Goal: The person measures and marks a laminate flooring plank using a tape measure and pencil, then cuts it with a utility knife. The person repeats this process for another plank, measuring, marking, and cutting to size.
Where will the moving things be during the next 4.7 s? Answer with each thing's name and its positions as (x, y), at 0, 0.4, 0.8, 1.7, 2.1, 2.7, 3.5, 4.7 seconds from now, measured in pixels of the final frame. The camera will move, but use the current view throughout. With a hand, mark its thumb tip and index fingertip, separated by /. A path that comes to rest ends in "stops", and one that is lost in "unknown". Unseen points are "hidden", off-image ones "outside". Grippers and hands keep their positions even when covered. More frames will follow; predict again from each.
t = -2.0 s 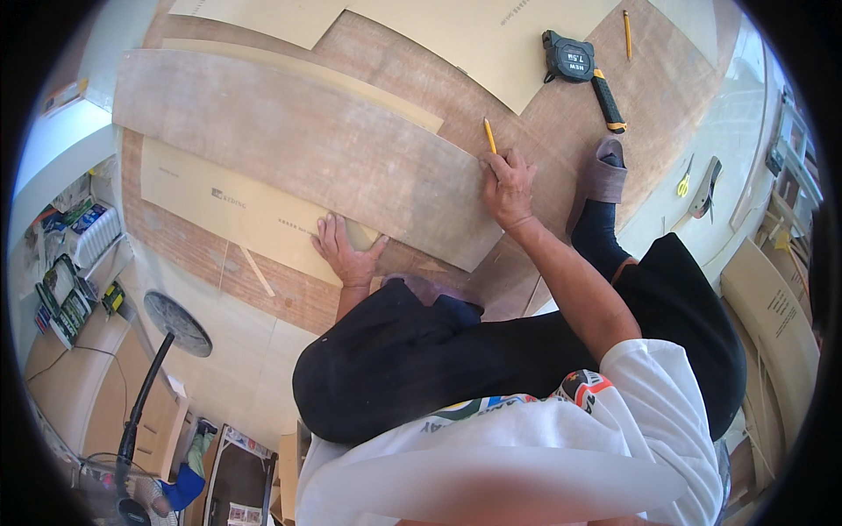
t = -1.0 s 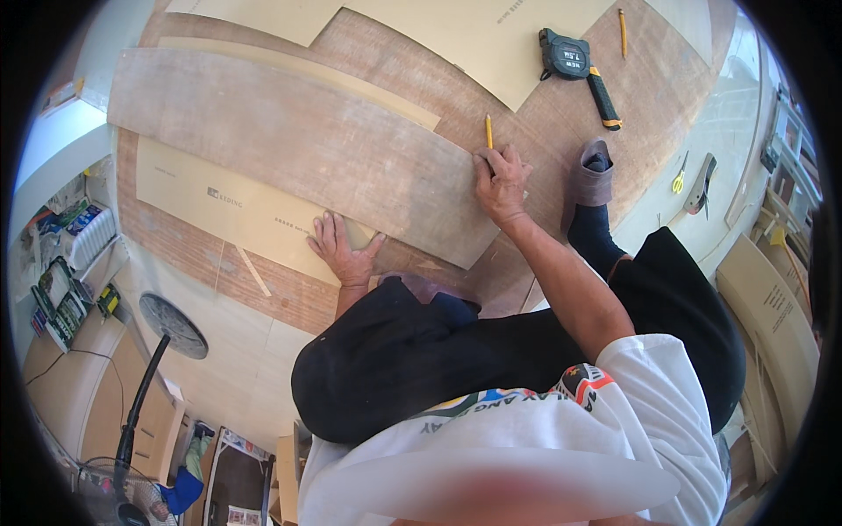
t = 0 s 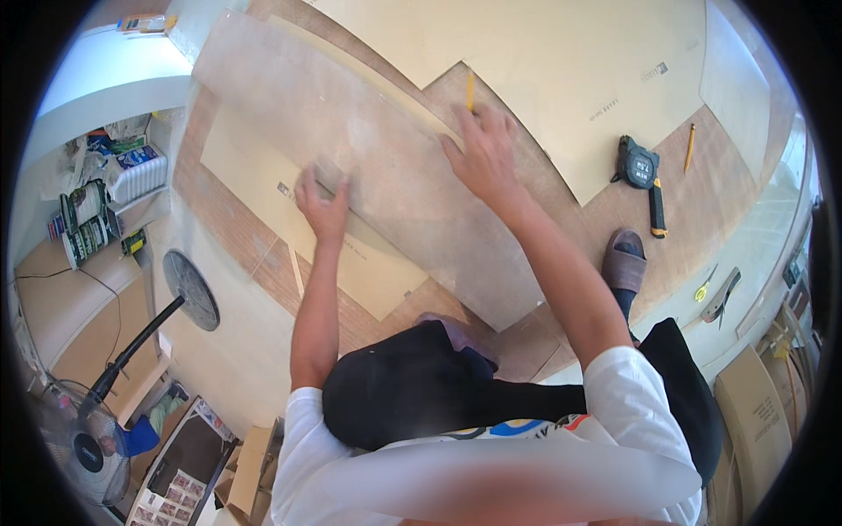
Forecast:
yellow pencil: (471, 92) (450, 22) (492, 58) (298, 33) (294, 35) (296, 39) (294, 39) (288, 42)
long plywood plank: (362, 164) (365, 148) (376, 141) (343, 152) (342, 155) (344, 156) (345, 155) (348, 178)
left hand: (346, 180)/(313, 166) (343, 164)/(306, 149) (352, 159)/(314, 145) (267, 119)/(237, 131) (262, 123)/(242, 131) (263, 123)/(243, 131) (261, 121)/(237, 128) (321, 83)/(290, 77)
right hand: (449, 138)/(456, 109) (450, 61)/(454, 47) (508, 106)/(500, 86) (324, 51)/(307, 50) (321, 53)/(306, 52) (328, 55)/(314, 58) (312, 67)/(312, 56) (303, 72)/(304, 69)

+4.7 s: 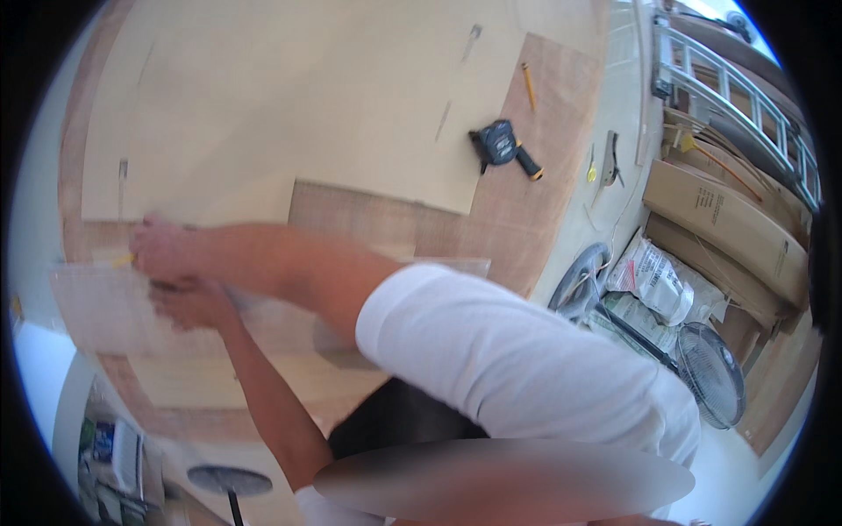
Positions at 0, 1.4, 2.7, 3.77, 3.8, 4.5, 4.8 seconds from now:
yellow pencil: (124, 260) (477, 84) stops
long plywood plank: (263, 313) (277, 283) stops
black and yellow utility knife: (528, 162) (528, 162) (113, 247) (118, 254) (122, 253) (283, 250) (388, 249)
right hand: (156, 270)/(155, 265) (343, 187)/(322, 171) (126, 252)/(131, 237) (140, 253)/(141, 242) (144, 253)/(145, 240) (300, 256)/(307, 242) (401, 258)/(406, 246)

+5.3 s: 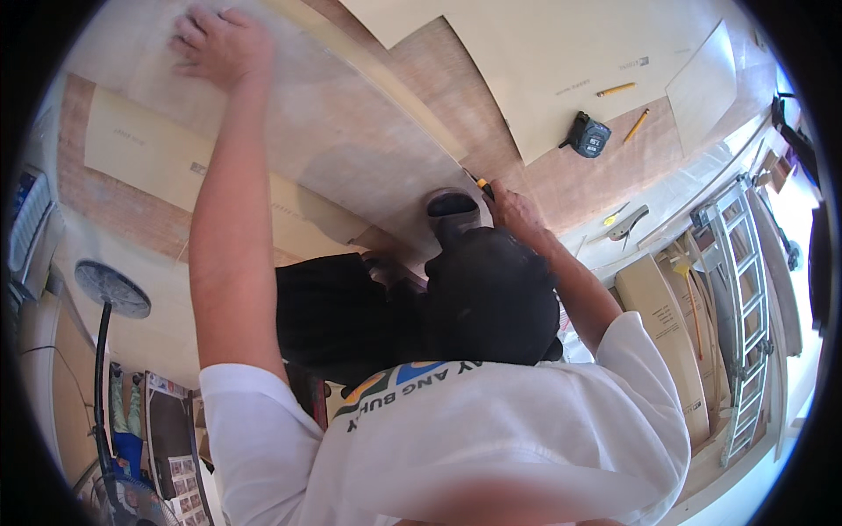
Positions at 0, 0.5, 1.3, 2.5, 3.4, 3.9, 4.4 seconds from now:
black and yellow utility knife: (485, 188) outside hidden (478, 181) outside outside outside
right hand: (486, 200)/(493, 193) outside outside (479, 190)/(488, 188) outside outside (257, 1)/outside

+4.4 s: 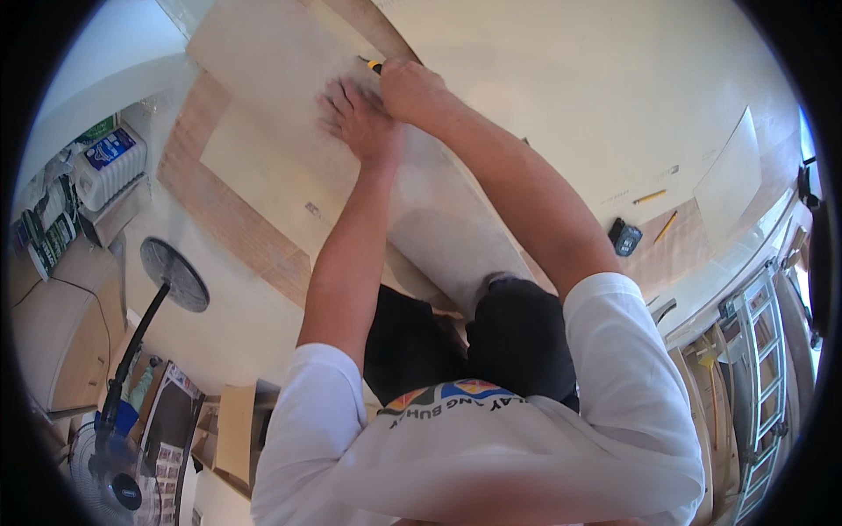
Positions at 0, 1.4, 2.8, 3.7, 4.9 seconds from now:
black and yellow utility knife: (376, 67) (534, 274) hidden (457, 158) (537, 259)
left hand: (376, 94)/(345, 78) (367, 88)/(341, 72) (372, 95)/(340, 81) (365, 90)/(338, 75) (358, 87)/(334, 74)
right hand: (391, 89)/(397, 80) (535, 280)/(542, 280) (334, 23)/(337, 23) (467, 177)/(478, 176) (534, 266)/(542, 263)

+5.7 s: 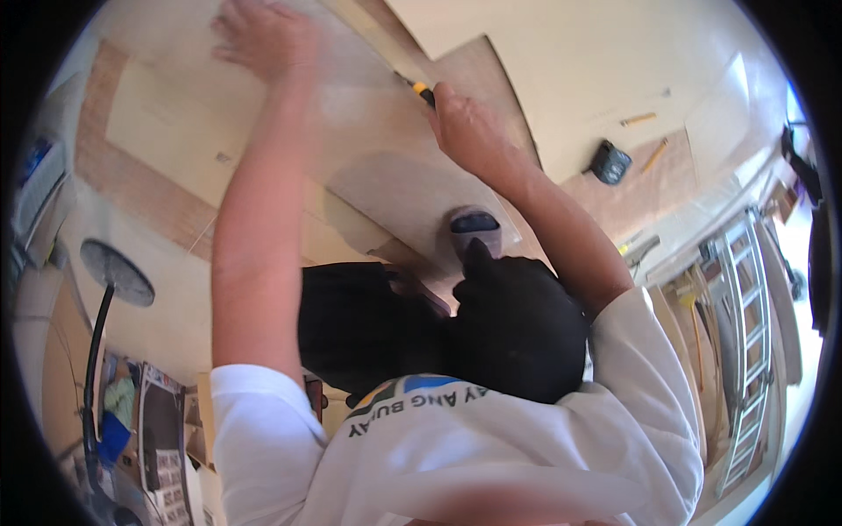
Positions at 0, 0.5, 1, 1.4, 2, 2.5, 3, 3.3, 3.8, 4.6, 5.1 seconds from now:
long plywood plank: (335, 112) (335, 112) (335, 112) (335, 112) (335, 112) (335, 112) (335, 112) (335, 112) (341, 98) (418, 132) (571, 40)
black and yellow utility knife: (424, 92) (486, 175) (509, 208) (501, 160) (722, 312) (689, 209) (631, 208) (620, 236) stops
thin beige laminate strip: hidden hidden (425, 85) (393, 33) (722, 141) (734, 175) (680, 186) stops
beige rectangular laminate sheet: (197, 151) (197, 151) (197, 151) (197, 151) (197, 151) (197, 151) (197, 151) (263, 175) (269, 196) (290, 190) (311, 169)
left hand: (275, 3)/outside (269, 0)/outside outside (298, 49)/(264, 24) (290, 88)/(264, 69) (275, 88)/(247, 68) (302, 219)/(282, 194) (318, 220)/(276, 224) (335, 217)/(288, 230) (297, 233)/(280, 224) (278, 240)/(262, 234)
right hand: (437, 105)/(449, 105) (485, 189)/(498, 186) (511, 219)/(522, 220) (496, 169)/(507, 161) (694, 296)/(696, 285) (690, 215)/(687, 209) (617, 203)/(631, 208) (564, 204)/(569, 172) (444, 194)/(485, 164) (499, 143)/(514, 140) (629, 21)/(643, 3)

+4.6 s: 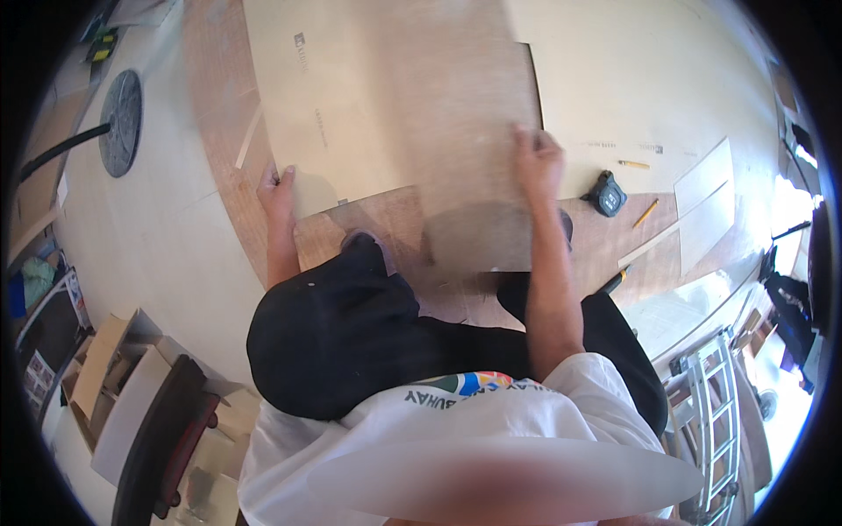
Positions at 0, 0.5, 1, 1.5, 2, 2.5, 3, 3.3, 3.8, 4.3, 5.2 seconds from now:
long plywood plank: (454, 99) (588, 82) (565, 77) stops
black tape measure: (606, 195) (606, 195) (596, 198) (382, 230) (495, 199) (525, 176) (528, 174) (529, 174) (529, 174) (528, 174) (602, 191)
beige rectangular laminate sheet: (329, 92) (350, 100) (363, 133) stops
left hand: (293, 168)/(282, 156) (269, 176)/(258, 167) (278, 186)/(267, 177) (370, 212)/(375, 199) (296, 211)/(293, 208) (298, 218)/(284, 213) (290, 222)/(282, 216) (289, 222)/(281, 214) (289, 221)/(281, 214) (290, 221)/(280, 216) (290, 220)/(293, 217)
right hand: (517, 130)/(527, 146) (634, 84)/(648, 81) (586, 214)/(597, 174) (383, 251)/(369, 207) (504, 210)/(482, 181) (531, 184)/(516, 161) (532, 184)/(517, 159) (532, 183)/(517, 159) (533, 182)/(517, 158) (531, 182)/(516, 159) (591, 199)/(598, 169)

